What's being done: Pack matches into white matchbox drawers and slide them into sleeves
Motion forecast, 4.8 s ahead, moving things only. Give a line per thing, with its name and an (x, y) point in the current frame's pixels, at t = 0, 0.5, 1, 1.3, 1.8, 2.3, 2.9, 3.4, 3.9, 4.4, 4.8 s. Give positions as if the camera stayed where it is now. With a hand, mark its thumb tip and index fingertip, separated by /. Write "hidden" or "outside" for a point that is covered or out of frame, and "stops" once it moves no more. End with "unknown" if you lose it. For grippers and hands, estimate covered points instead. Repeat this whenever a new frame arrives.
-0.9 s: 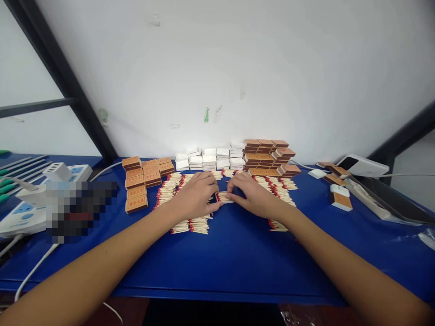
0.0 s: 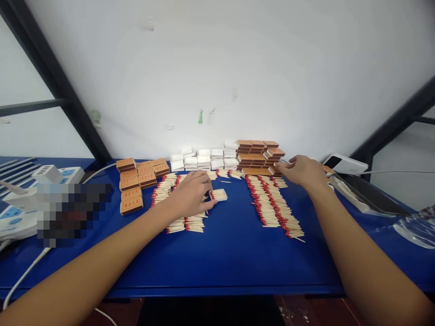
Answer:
white matchbox drawer: (219, 195) (215, 193) (217, 191) (216, 187) (216, 178) (217, 181) (220, 180) (219, 186) (221, 179) (222, 178) (224, 187)
orange matchbox sleeve: (281, 167) (230, 192) (231, 190) (231, 186) (233, 178) (233, 180) (235, 178) (231, 183) (236, 177) (236, 177) (229, 186)
left hand: (217, 201)/(212, 196) (214, 197)/(210, 192) (215, 197)/(212, 191) (214, 195)/(213, 186) (212, 187)/(213, 177) (216, 189)/(215, 178) (222, 188)/(219, 177) (223, 185)/(220, 189) (223, 184)/(222, 177) (224, 183)/(223, 172) (233, 192)/(232, 181)
right hand: (277, 163)/(289, 165) (230, 202)/(234, 191) (231, 197)/(232, 190) (231, 192)/(231, 185) (230, 182)/(223, 175) (231, 176)/(224, 174) (233, 171)/(227, 172) (230, 175)/(222, 176) (233, 171)/(227, 173) (235, 171)/(227, 170) (232, 174)/(219, 174)

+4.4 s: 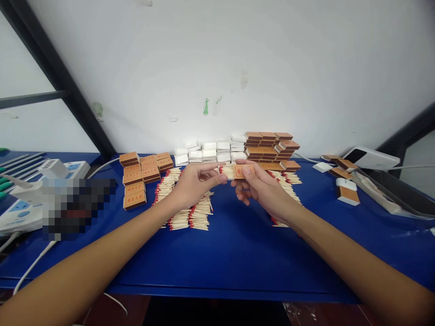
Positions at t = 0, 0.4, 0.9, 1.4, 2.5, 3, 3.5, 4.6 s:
white matchbox drawer: (228, 172) (230, 182) hidden hidden hidden hidden hidden hidden
orange matchbox sleeve: (244, 171) (236, 181) (234, 192) (179, 145) (125, 154) stops
left hand: (230, 177)/(229, 166) (240, 188)/(238, 175) (243, 211)/(237, 180) (181, 155)/(175, 147) (132, 162)/(125, 145) (136, 165)/(132, 152) unknown
right hand: (242, 164)/(234, 164) (239, 167)/(225, 168) (236, 175)/(218, 184) (240, 168)/(232, 165) (238, 173)/(234, 174) (237, 174)/(236, 181) (237, 174)/(238, 182) (243, 166)/(246, 177)

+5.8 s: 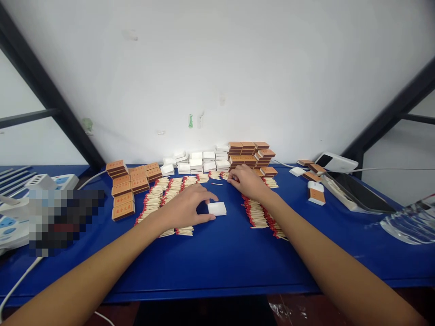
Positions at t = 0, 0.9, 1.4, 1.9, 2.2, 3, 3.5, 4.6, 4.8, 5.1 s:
white matchbox drawer: (217, 209) (212, 201) stops
red-tipped matchstick: (217, 184) (217, 185) (216, 184) (217, 186) (219, 185) (213, 207) hidden hidden hidden hidden
left hand: (214, 217)/(217, 202) (211, 210)/(206, 202) stops
right hand: (229, 179)/(230, 182) (222, 184)/(226, 188) (219, 187)/(219, 189) (219, 184)/(222, 187) (221, 183)/(224, 188) (220, 183)/(216, 181) (217, 185)/(219, 187) (217, 184)/(216, 183) (218, 183)/(216, 181) (219, 184)/(222, 187)

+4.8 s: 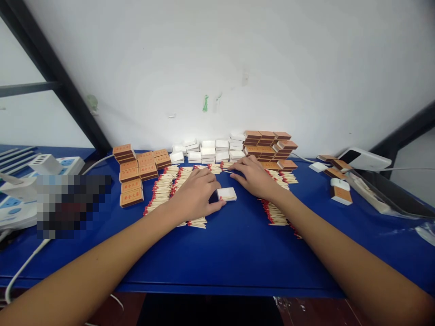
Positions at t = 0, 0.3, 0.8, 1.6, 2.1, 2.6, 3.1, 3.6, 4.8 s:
red-tipped matchstick: (228, 171) (231, 178) (224, 194) hidden hidden hidden hidden hidden hidden
red-tipped matchstick: hidden hidden hidden (236, 172) (237, 175) (233, 178) (226, 188) hidden hidden
red-tipped matchstick: hidden hidden hidden hidden hidden hidden hidden (236, 170) (228, 185)
right hand: (231, 174)/(228, 172) (232, 175)/(234, 179) (225, 190)/(226, 194) (239, 171)/(242, 175) (240, 174)/(243, 178) (235, 177)/(239, 181) (231, 183)/(234, 187) (239, 171)/(239, 172) (233, 181)/(235, 185)

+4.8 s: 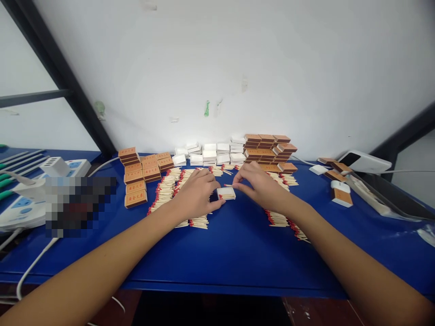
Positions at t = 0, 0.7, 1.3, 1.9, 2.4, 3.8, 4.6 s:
red-tipped matchstick: hidden (228, 171) (228, 171) (232, 176) (235, 180) hidden hidden
right hand: (234, 182)/(236, 186) (230, 174)/(227, 172) (229, 175)/(224, 177) (233, 181)/(235, 184) (238, 179)/(240, 183) (232, 175)/(227, 171) (230, 176)/(229, 178)

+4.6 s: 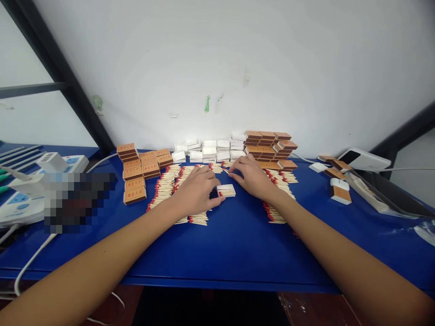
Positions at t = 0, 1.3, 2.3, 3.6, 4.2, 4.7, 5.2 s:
white matchbox drawer: (226, 190) (225, 189) (234, 202) (225, 189) stops
red-tipped matchstick: (227, 172) (225, 186) hidden hidden hidden hidden hidden
red-tipped matchstick: hidden hidden hidden hidden (229, 170) (224, 177) (223, 177)
left hand: (224, 198)/(219, 190) (223, 196)/(219, 188) (231, 210)/(225, 201) (224, 196)/(215, 191) stops
right hand: (229, 173)/(229, 175) (229, 185)/(231, 189) (226, 173)/(227, 176) (234, 177)/(237, 181) (235, 172)/(237, 173) (229, 174)/(231, 178) (229, 175)/(230, 178)

